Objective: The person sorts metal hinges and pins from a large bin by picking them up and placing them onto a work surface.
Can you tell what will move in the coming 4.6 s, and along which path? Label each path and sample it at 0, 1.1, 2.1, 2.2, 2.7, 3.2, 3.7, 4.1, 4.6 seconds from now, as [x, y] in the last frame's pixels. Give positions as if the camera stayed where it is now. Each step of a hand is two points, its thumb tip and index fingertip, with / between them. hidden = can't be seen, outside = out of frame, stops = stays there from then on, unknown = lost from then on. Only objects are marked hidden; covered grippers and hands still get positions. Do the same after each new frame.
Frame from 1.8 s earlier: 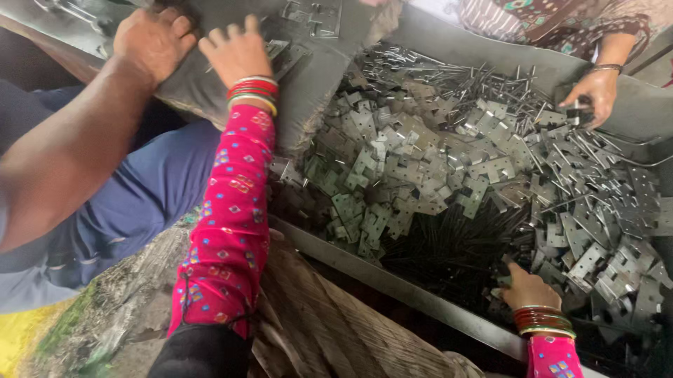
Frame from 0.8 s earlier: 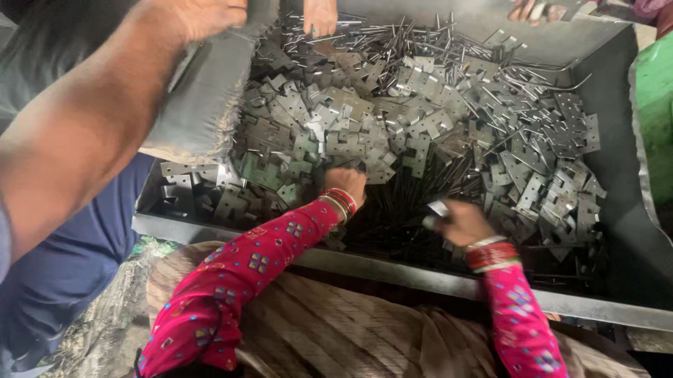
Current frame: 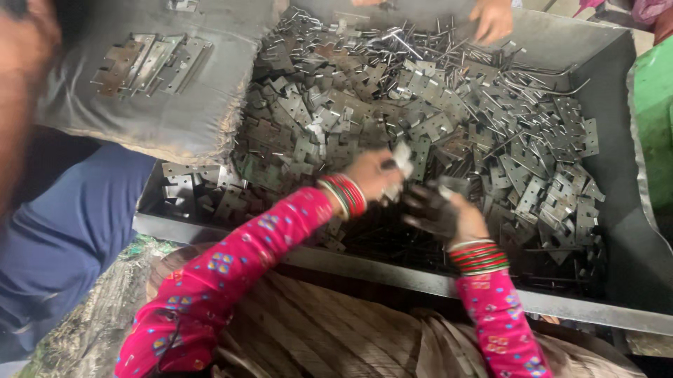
steel hinge: [397, 170] [103, 35] [175, 67] [175, 67] [175, 67] [175, 67] hidden hidden hidden
steel hinge: hidden hidden hidden [346, 171] [367, 145] [360, 128] [180, 63] stops
left hand: [404, 174]/[399, 166] [147, 54]/[134, 38] [347, 207]/[348, 180] [354, 210]/[352, 179] [367, 128]/[378, 128] [346, 153]/[352, 120] [187, 67]/[159, 37] [354, 169]/[355, 169] [360, 172]/[359, 167]
right hand: [446, 194]/[423, 186] [450, 213]/[466, 203] [409, 235]/[408, 224] [407, 225]/[403, 212] [468, 193]/[455, 191] [424, 212]/[433, 202] [443, 237]/[459, 231] [570, 182]/[544, 175] [432, 203]/[435, 189]

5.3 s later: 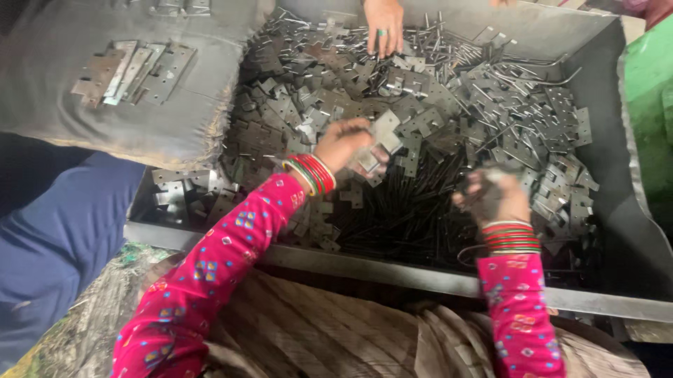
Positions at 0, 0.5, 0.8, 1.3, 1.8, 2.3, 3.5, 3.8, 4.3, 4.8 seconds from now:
steel hinge: [376, 142] [369, 141] [165, 42] [159, 75] [159, 75] [159, 75] hidden hidden hidden hidden
steel hinge: hidden hidden hidden hidden hidden [383, 172] [357, 141] [150, 55] [140, 92] [140, 92]
left hand: [370, 137]/[377, 134] [362, 154]/[361, 141] [164, 54]/[162, 51] [236, 56]/[230, 45] [377, 187]/[388, 177] [381, 186]/[395, 160] [356, 161]/[355, 149] [158, 66]/[137, 34] [343, 152]/[345, 135] [374, 186]/[389, 178]
right hand: [493, 173]/[481, 170] [426, 195]/[438, 189] [464, 205]/[495, 199] [474, 206]/[495, 201] [554, 180]/[547, 165] [408, 206]/[421, 199] [422, 198]/[423, 190] [476, 170]/[487, 164] [477, 179]/[485, 167] [457, 172]/[454, 172]

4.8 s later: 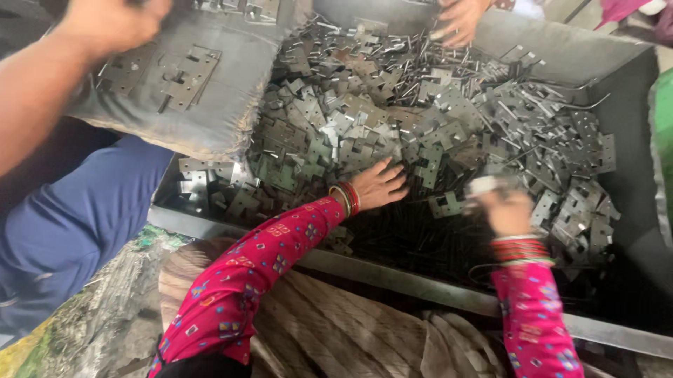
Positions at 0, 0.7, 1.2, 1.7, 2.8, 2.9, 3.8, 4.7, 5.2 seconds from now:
steel hinge: hidden [387, 132] [410, 170] [164, 37] [170, 59] [170, 59] hidden hidden hidden
steel hinge: hidden hidden hidden hidden hidden hidden [408, 170] [178, 70] [178, 70]
steel hinge leaf: [494, 191] [488, 188] [423, 184] hidden hidden hidden hidden hidden hidden
left hand: [393, 193]/[409, 187] [382, 114]/[397, 101] [401, 177]/[406, 154] [175, 38]/[159, 10] [388, 227]/[389, 224] [386, 220]/[385, 217] [393, 178]/[400, 164] [305, 75]/[302, 44] [432, 185]/[432, 178]
right hand: [480, 189]/[476, 189] [501, 167]/[492, 163] [413, 212]/[419, 191] [432, 215]/[445, 201] [412, 214]/[431, 209] [426, 209]/[443, 207] [446, 171]/[462, 168] [527, 182]/[522, 170] [509, 176]/[505, 180]

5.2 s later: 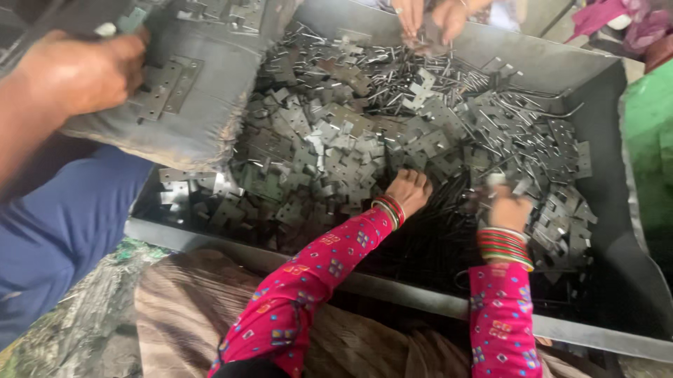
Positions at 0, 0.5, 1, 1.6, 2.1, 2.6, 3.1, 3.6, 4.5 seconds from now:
steel hinge: hidden [386, 175] [373, 158] [257, 75] [148, 85] hidden hidden hidden hidden
steel hinge: hidden hidden hidden hidden hidden hidden [332, 142] [370, 170] [151, 62]
left hand: [422, 191]/[422, 184] [378, 156]/[386, 151] [377, 169]/[375, 156] [268, 103]/[266, 91] [270, 95]/[258, 71] [349, 170]/[348, 163] [342, 157]/[343, 153] [382, 158]/[379, 153] [176, 66]/[172, 60]
right hand: [497, 181]/[493, 185] [437, 183]/[451, 181] [455, 184]/[444, 183] [424, 184]/[439, 171] [426, 182]/[439, 173] [513, 181]/[519, 169] [404, 186]/[402, 176] [437, 174]/[423, 175] [462, 155]/[463, 151]

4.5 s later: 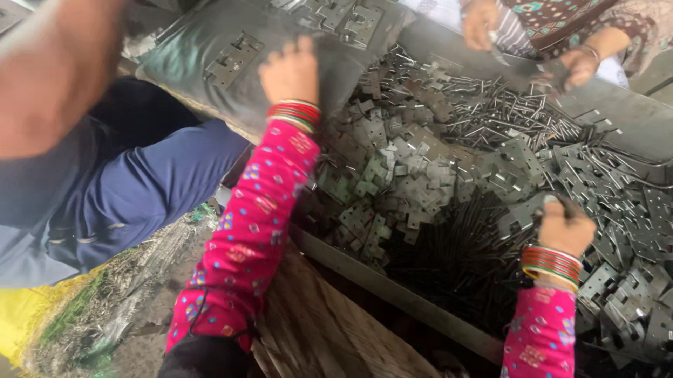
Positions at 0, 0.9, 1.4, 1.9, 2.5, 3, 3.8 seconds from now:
steel hinge: hidden [435, 184] [447, 158] [467, 209] [373, 79] [274, 70] hidden
left hand: [307, 60]/[306, 54] [436, 208]/[447, 198] [446, 145]/[452, 139] [470, 216]/[454, 191] [372, 96]/[371, 88] [378, 102]/[375, 75] [438, 222]/[449, 213]
right hand: [548, 203]/[549, 199] [522, 202]/[529, 196] [542, 202]/[552, 199] [486, 196]/[468, 197] [507, 214]/[526, 202] [571, 209]/[571, 210] [462, 208]/[480, 210]

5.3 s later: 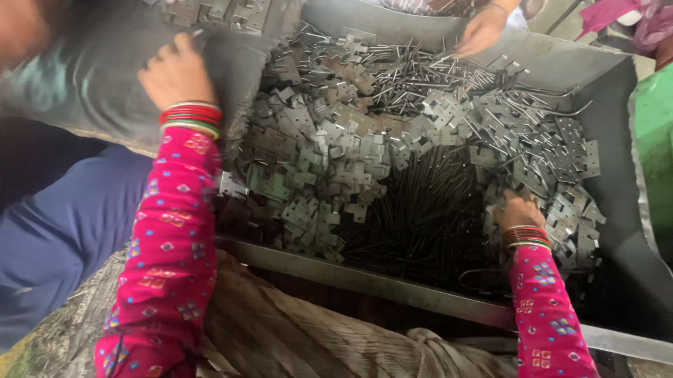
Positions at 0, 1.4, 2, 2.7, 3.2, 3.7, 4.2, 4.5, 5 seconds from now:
steel hinge: [189, 44] [182, 76] [182, 76] [182, 76] [182, 76] hidden hidden hidden hidden
steel hinge: hidden [364, 143] [353, 143] [347, 136] [399, 201] [236, 63] [191, 78] stops
steel hinge leaf: hidden hidden hidden hidden hidden hidden hidden [504, 209] [477, 210]
left hand: [189, 50]/[184, 46] [368, 136]/[368, 130] [356, 135]/[358, 132] [355, 125]/[357, 122] [408, 212]/[401, 192] [238, 85]/[239, 70] [344, 156]/[346, 136] [346, 188]/[347, 188] [345, 200]/[342, 198]
right hand: [494, 211]/[505, 194] [440, 222]/[440, 212] [390, 208]/[409, 210] [443, 194]/[442, 189] [416, 189]/[398, 191] [475, 211]/[498, 213] [476, 206]/[498, 208] [479, 212]/[503, 213] [498, 206]/[490, 207]

